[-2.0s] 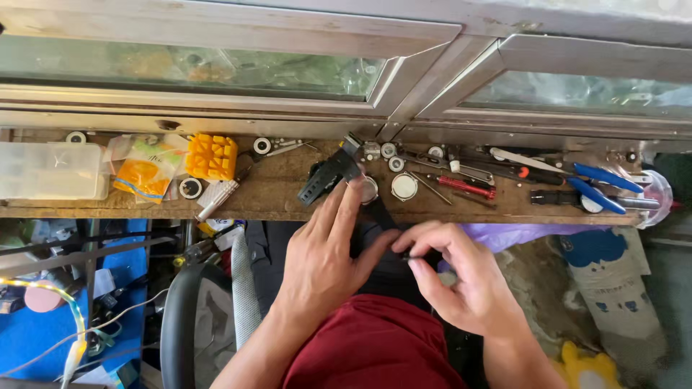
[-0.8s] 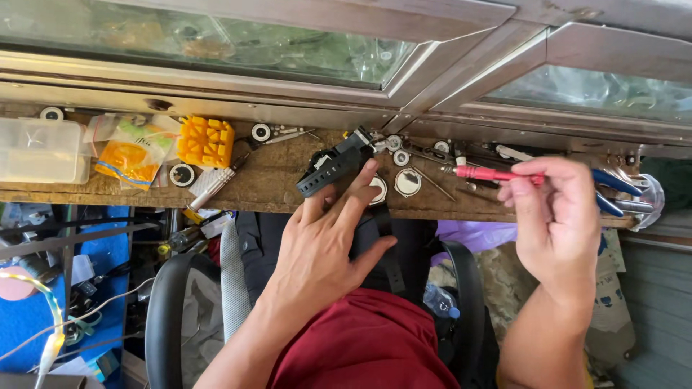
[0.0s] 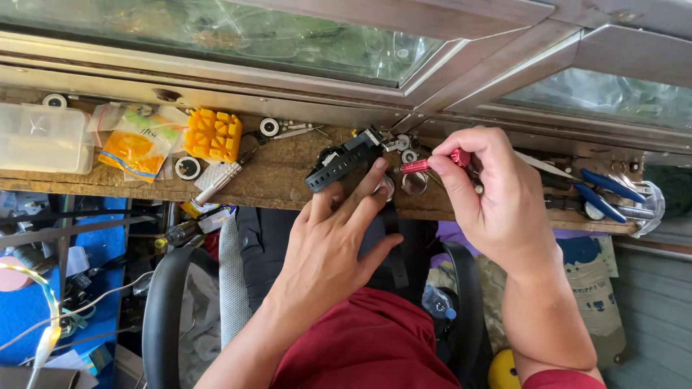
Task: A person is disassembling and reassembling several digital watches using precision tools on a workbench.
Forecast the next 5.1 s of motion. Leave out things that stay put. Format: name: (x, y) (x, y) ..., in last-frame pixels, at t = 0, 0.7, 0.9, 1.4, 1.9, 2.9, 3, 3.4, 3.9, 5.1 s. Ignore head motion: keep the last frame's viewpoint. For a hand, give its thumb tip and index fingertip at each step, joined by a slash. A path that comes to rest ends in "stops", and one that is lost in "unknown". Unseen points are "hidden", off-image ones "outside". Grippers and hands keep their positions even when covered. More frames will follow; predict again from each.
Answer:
red precision screwdriver: (430, 163) (428, 165) (427, 166) (427, 166) (428, 164) (416, 166) (415, 166) (410, 167) (413, 169) (406, 173)
right hand: (439, 160)/(447, 147) (422, 165)/(434, 151) (421, 166)/(433, 152) (420, 165)/(429, 154) (421, 164)/(429, 154) (404, 163)/(445, 167) (405, 167)/(444, 170) (423, 198)/(427, 158) (399, 183)/(431, 163) (399, 185)/(428, 174)

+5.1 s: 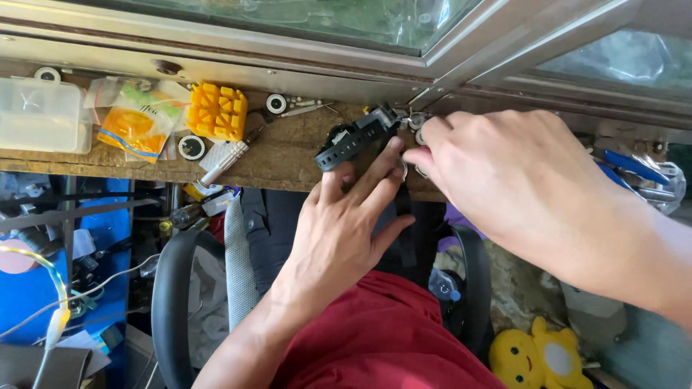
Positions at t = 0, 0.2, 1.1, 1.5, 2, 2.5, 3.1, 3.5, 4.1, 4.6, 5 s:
red precision screwdriver: (420, 152) (418, 152) hidden hidden (440, 144) (448, 168) (433, 177) (429, 180) hidden hidden hidden
left hand: (411, 217)/(398, 173) (410, 215)/(398, 173) (413, 218)/(402, 172) (412, 217)/(402, 171) (414, 216)/(402, 170) (412, 219)/(397, 171) (415, 218)/(400, 145) (416, 218)/(398, 143) (409, 214)/(395, 152) (412, 217)/(397, 152) (410, 219)/(396, 159)
right hand: (412, 164)/(442, 153) (441, 176)/(431, 150) (429, 152)/(442, 156) (432, 152)/(432, 148) (441, 152)/(433, 133) (444, 181)/(434, 160) (432, 189)/(430, 169) (431, 192)/(429, 178) (426, 200)/(413, 196) (422, 203)/(422, 183) (419, 207)/(415, 179)

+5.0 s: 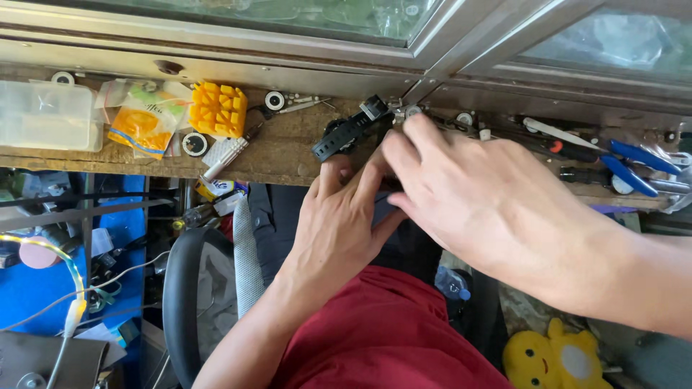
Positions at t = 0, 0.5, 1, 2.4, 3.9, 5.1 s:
red precision screwdriver: hidden hidden hidden (419, 165) (447, 142) (415, 140)
left hand: (407, 210)/(391, 151) (413, 209)/(391, 137) (411, 209)/(391, 143) (409, 211)/(393, 138) (411, 207)/(393, 137) (409, 205)/(380, 136)
right hand: (413, 197)/(409, 170) (412, 190)/(422, 184) (427, 190)/(411, 169) (449, 161)/(436, 161) (415, 147)/(426, 146) (398, 146)/(407, 147)

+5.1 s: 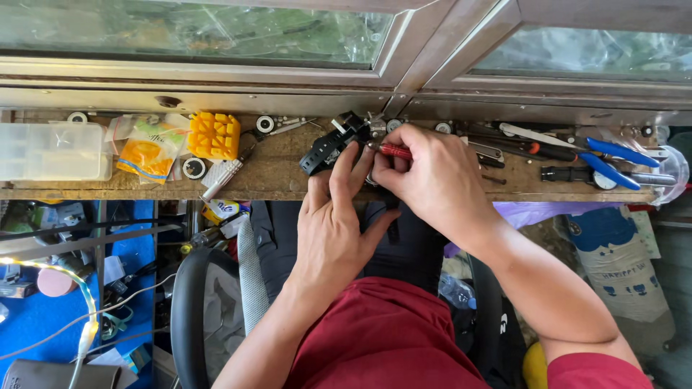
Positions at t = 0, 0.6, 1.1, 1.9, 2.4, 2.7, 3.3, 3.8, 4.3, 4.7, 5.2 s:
red precision screwdriver: (396, 151) (391, 150) (421, 145) (426, 182) (438, 186) (436, 192) (438, 176) (441, 160) (421, 166) (423, 167) (418, 174)
black digital watch with flat strap: (373, 178) (372, 180) (373, 173) (383, 174) (392, 172) stops
round steel watch case back: hidden hidden (373, 169) (383, 172) (392, 169) stops
left hand: (395, 212)/(361, 150) (396, 211)/(360, 152) (395, 213)/(359, 150) (397, 209)/(361, 149) (419, 194)/(381, 154) (411, 193)/(384, 155) (410, 193)/(387, 153) (409, 194)/(385, 152) (410, 192)/(382, 151) (410, 193)/(384, 152) (406, 200)/(382, 153)
right hand: (381, 158)/(389, 158) (374, 162)/(389, 146) (410, 149)/(408, 138) (396, 200)/(402, 166) (421, 201)/(414, 167) (419, 214)/(414, 182) (429, 183)/(424, 169) (418, 179)/(415, 174) (418, 186)/(411, 164) (419, 183)/(413, 168) (426, 178)/(412, 176)

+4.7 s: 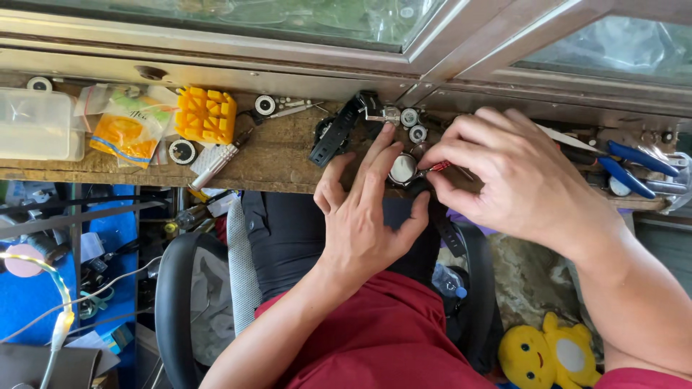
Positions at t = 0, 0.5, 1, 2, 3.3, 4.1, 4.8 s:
red precision screwdriver: (439, 166) (436, 175) (434, 172) (488, 183) (458, 172) (486, 140) (489, 152)
thin silver metal tool: hidden hidden hidden (450, 154) (429, 163) (436, 145) (441, 153)
left hand: (421, 192)/(397, 147) (416, 200)/(395, 148) (422, 193)/(398, 148) (419, 197)/(401, 152) (420, 195)/(392, 162) (421, 195)/(394, 159) (421, 192)/(401, 151)
right hand: (433, 183)/(427, 166) (444, 181)/(429, 178) (436, 184)/(426, 166) (466, 172)/(473, 165) (446, 156)/(432, 152) (456, 143)/(443, 141) (453, 156)/(443, 150)

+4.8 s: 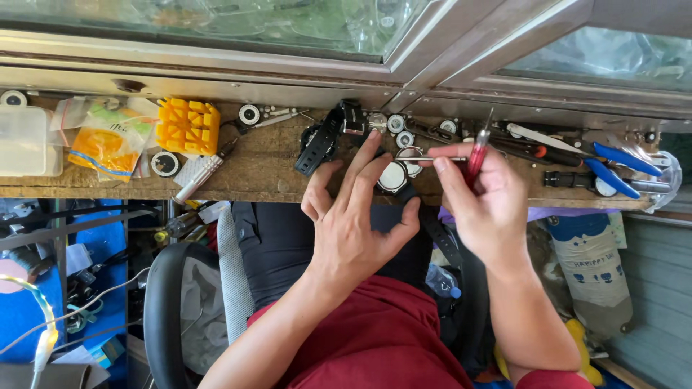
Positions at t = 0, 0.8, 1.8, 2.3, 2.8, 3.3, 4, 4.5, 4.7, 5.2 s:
red precision screwdriver: (477, 157) (492, 156) (450, 173) (433, 189) (422, 198) (416, 188) (436, 193) (425, 192) (441, 176) (449, 161)
round steel watch case back: (393, 176) (404, 167) (410, 161) stops
left hand: (410, 198)/(389, 158) (411, 200)/(386, 157) (409, 207)/(390, 157) (411, 211)/(375, 141) stops
right hand: (441, 161)/(432, 155) (458, 156)/(450, 149) (438, 172)/(433, 161) (422, 197)/(405, 176) (421, 202)/(399, 184) (419, 206)/(406, 176) (444, 199)/(413, 177) (430, 204)/(418, 181) (437, 183)/(423, 167) (451, 161)/(433, 146)

